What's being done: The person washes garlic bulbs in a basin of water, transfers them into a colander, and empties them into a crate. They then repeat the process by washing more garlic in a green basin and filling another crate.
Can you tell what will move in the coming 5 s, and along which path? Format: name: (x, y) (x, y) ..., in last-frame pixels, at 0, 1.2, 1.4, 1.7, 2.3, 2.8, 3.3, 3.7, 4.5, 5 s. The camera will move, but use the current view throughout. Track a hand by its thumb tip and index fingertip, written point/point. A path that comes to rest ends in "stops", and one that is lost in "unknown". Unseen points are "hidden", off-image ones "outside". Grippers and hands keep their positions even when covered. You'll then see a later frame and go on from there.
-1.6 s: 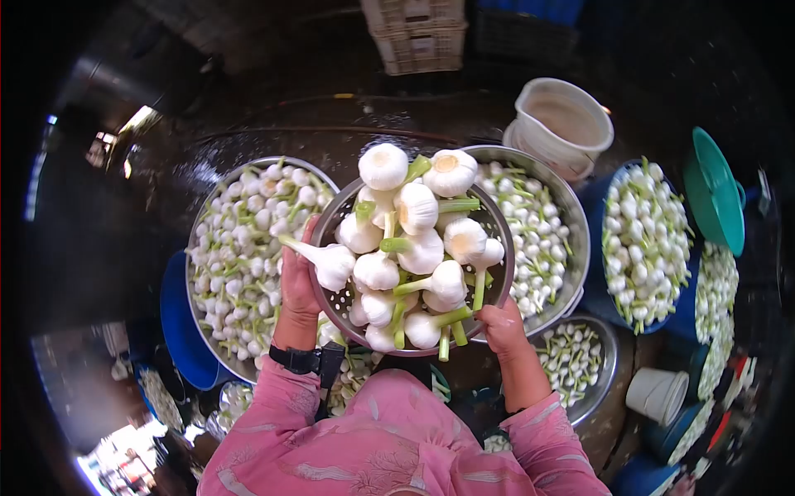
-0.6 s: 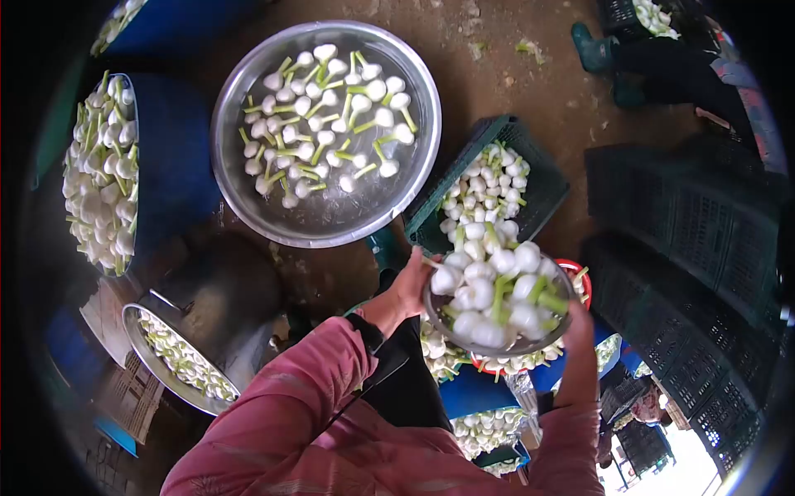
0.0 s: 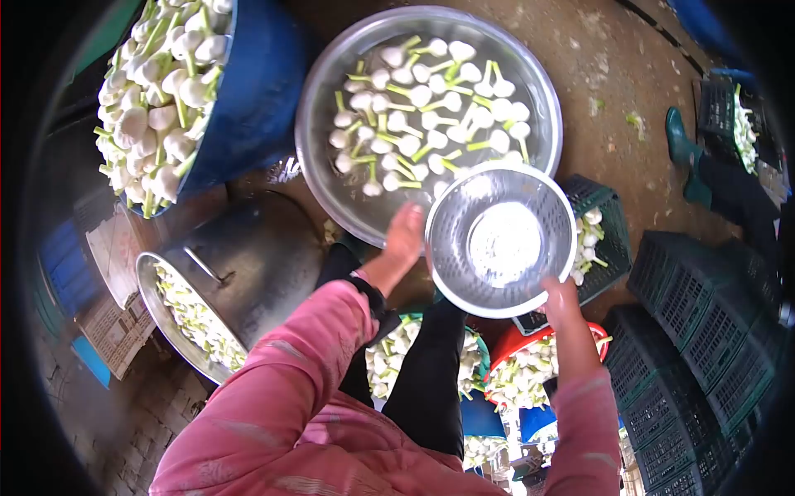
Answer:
perforated steel colander: (501, 241) (486, 131) (482, 158) (468, 171) (431, 163) (546, 311) (540, 342) (538, 104) (489, 195) (415, 196)
heap of garlic bulbs: hidden (441, 142) (434, 152) (425, 167) (430, 152) (550, 300) (578, 264) hidden hidden hidden
heap of garlic bulbs: hidden hidden hidden hidden hidden hidden hidden hidden (456, 194) (415, 191)
left hand: (413, 211)/(411, 205) (366, 136)/(359, 139) (369, 146)/(367, 164) (375, 160)/(380, 166) (374, 123)/(365, 113) (550, 246)/(558, 249) (505, 297)/(504, 293) (387, 139)/(377, 131) (388, 167)/(388, 173) (390, 178)/(385, 177)
right hand: (542, 284)/(546, 262) (516, 126)/(509, 92) (513, 157)/(512, 126) (483, 199)/(485, 194) (456, 208)/(455, 202) (598, 339)/(586, 326) (586, 352)/(580, 346) (566, 143)/(584, 115) (514, 205)/(520, 182) (444, 220)/(447, 214)

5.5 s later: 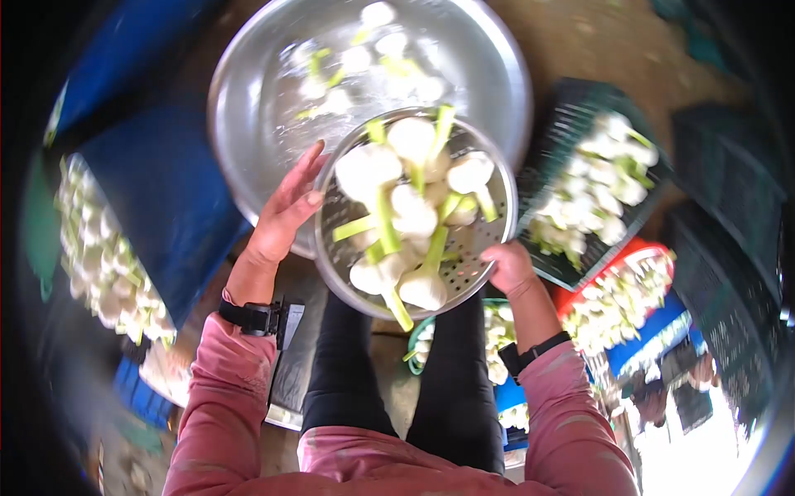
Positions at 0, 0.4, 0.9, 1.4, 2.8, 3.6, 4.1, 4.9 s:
perforated steel colander: (416, 213) (584, 286) (574, 333) (307, 236) (381, 78) stops
heap of garlic bulbs: (407, 211) (585, 281) (599, 206) hidden hidden hidden hidden hidden
handful of garlic bulbs: hidden hidden hidden hidden (370, 197) (460, 194) (602, 193) hidden
left hand: (320, 192)/(321, 147) (560, 228)/(580, 232) (526, 337)/(531, 335) (298, 312)/(297, 294) (361, 186)/(368, 189) (453, 203)/(456, 194) (586, 208)/(568, 165) (358, 192)/(341, 192)
right hand: (487, 254)/(477, 236) (660, 302)/(646, 288) (646, 302)/(626, 295) (588, 215)/(596, 214) (395, 162)/(409, 161) (481, 215)/(489, 193) (619, 213)/(642, 209) (415, 181)/(424, 177)

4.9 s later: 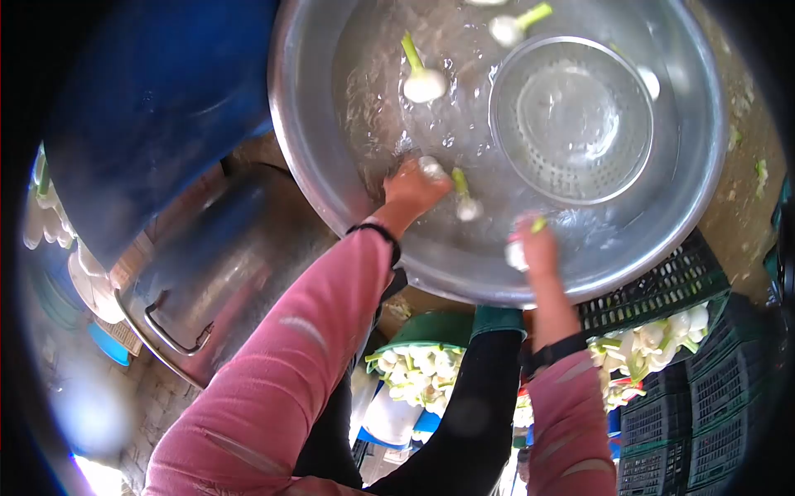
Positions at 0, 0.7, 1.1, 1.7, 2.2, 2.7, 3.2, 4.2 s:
perforated steel colander: (571, 120) (571, 120) (571, 120) (530, 127) (408, 153) (415, 152) (399, 180) (237, 337)
wide steel basin: (497, 118) (497, 118) (497, 118) (497, 118) (497, 118) (497, 118) (497, 118) (520, 101)
small batch of garlic bulbs: hidden hidden (591, 167) (558, 133) (453, 131) (437, 143) (429, 164) (277, 305)
left hand: (446, 185)/(419, 165) (416, 87)/(405, 80) (571, 173)/(566, 111) (464, 153)/(457, 148) (347, 247)/(351, 224) (346, 231)/(354, 212) (338, 261)/(345, 237) (225, 405)/(237, 368)
right hand: (520, 219)/(526, 216) (664, 203)/(677, 177) (619, 173)/(617, 161) (613, 179)/(618, 171) (615, 91)/(638, 87) (632, 53)/(662, 47) (508, 265)/(553, 213) (504, 286)/(508, 285)

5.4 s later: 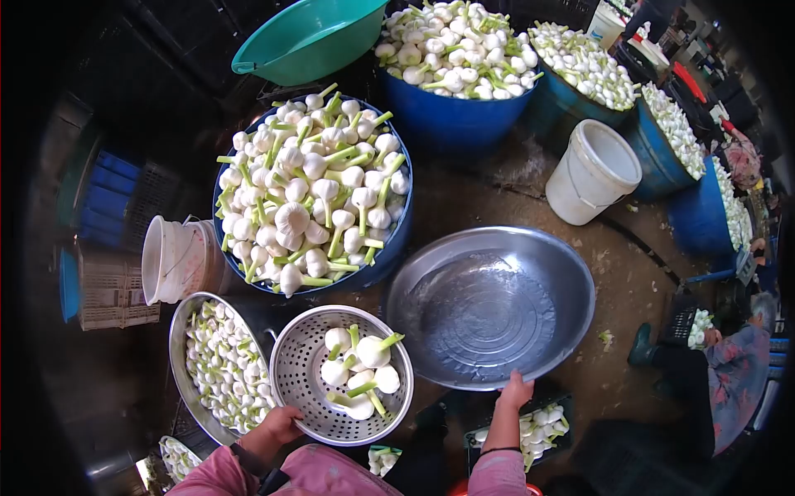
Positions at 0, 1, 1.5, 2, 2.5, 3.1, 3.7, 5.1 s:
perforated steel colander: (342, 374) (178, 276) (170, 277) (150, 275) (200, 434) outside outside outside
wide steel basin: (491, 308) outside outside (291, 3) (430, 7) stops
small batch of garlic bulbs: (359, 371) (184, 266) (175, 260) (152, 254) (191, 416) outside outside outside
left hand: (300, 416)/(312, 403) (170, 358)/(180, 347) (183, 359)/(193, 340) (174, 354)/(183, 336) (275, 489)/(269, 474) outside (653, 453)/(638, 457) (568, 479)/(568, 470)

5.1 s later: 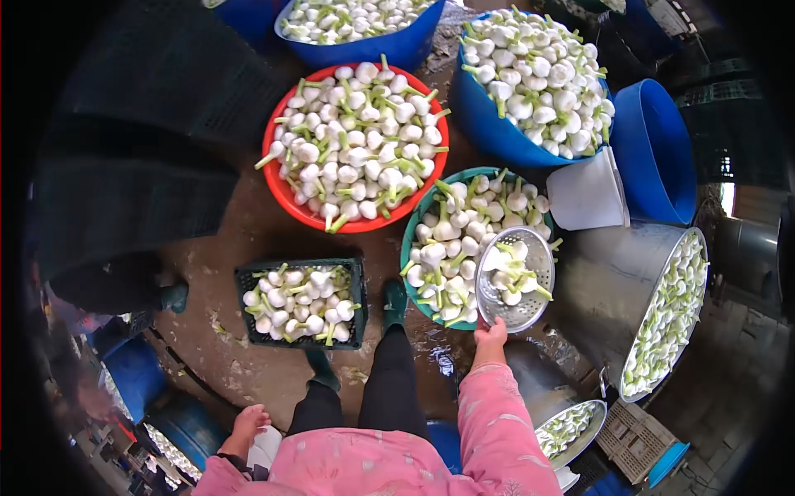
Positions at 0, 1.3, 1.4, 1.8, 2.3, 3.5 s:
dark green plastic crate with garlic: (302, 304) (298, 297) (296, 298) (236, 353) (232, 372) (232, 372)
left hand: (257, 409)/(260, 408) (244, 300)/(248, 302) (241, 303)/(244, 303) (231, 395)/(237, 395) (254, 426)/(261, 427) unknown
right hand: (497, 316)/(492, 311) (352, 299)/(353, 301) (345, 296)/(352, 295) (205, 320)/(218, 315) (197, 359)/(194, 349) unknown

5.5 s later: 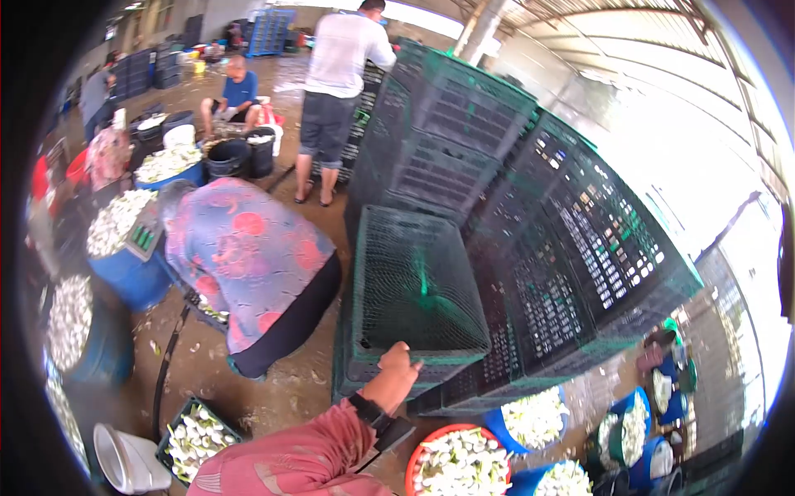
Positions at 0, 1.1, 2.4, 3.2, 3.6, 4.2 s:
empty dark green plastic crate: (414, 291) outside outside stops
left hand: (406, 343)/(404, 343) outside outside outside outside unknown

